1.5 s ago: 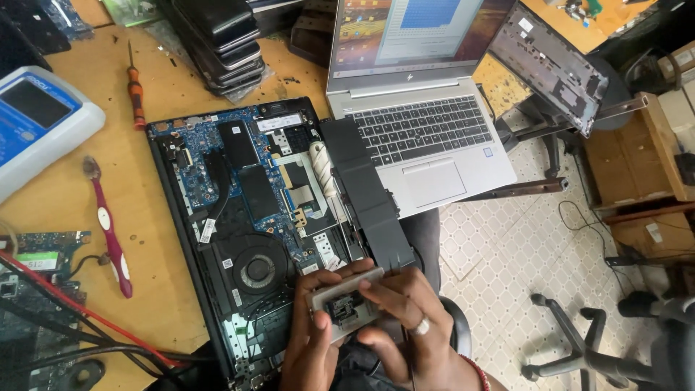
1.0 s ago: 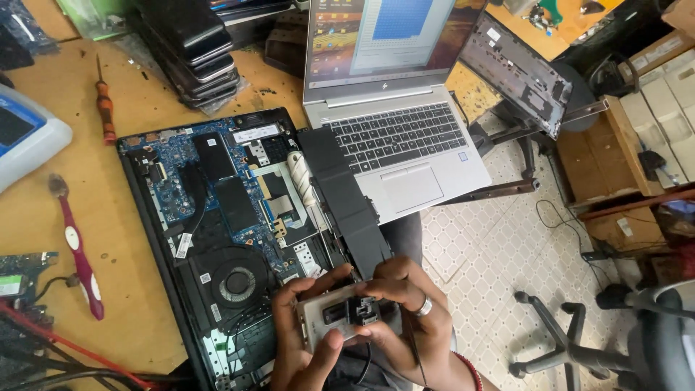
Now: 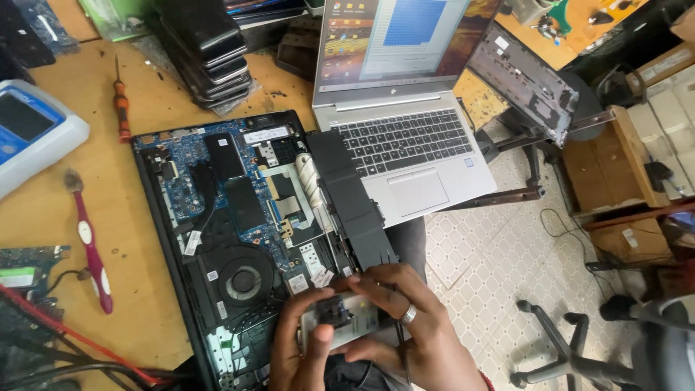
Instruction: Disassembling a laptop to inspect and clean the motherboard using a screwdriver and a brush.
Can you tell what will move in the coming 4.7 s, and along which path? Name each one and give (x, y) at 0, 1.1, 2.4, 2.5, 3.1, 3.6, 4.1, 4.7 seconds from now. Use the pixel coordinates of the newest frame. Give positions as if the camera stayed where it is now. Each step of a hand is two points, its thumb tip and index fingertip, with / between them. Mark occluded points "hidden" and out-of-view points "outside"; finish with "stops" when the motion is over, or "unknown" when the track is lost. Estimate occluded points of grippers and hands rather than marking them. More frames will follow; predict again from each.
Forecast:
white chip programmer with cable: (345, 320) (466, 101) (451, 113) stops
small black chip socket adapter: (332, 313) (302, 316) (318, 322) (320, 325) (326, 317) (321, 324) (244, 355) (246, 339)
metal tweezers: (401, 339) (494, 116) (416, 279) (406, 289) (394, 282) (387, 288) (326, 281) (314, 303)
left hand: (325, 325)/(332, 295) (316, 334)/(322, 319) (336, 328)/(330, 299) (328, 324)/(325, 293) (335, 324)/(335, 293) (332, 326)/(336, 302) (257, 370)/(246, 337) (253, 345)/(247, 322)
right hand: (346, 347)/(353, 278) (468, 114)/(486, 103) (425, 281)/(412, 276) (408, 293)/(406, 281) (394, 282)/(394, 277) (385, 284)/(387, 280) (334, 287)/(332, 281) (292, 305)/(284, 297)

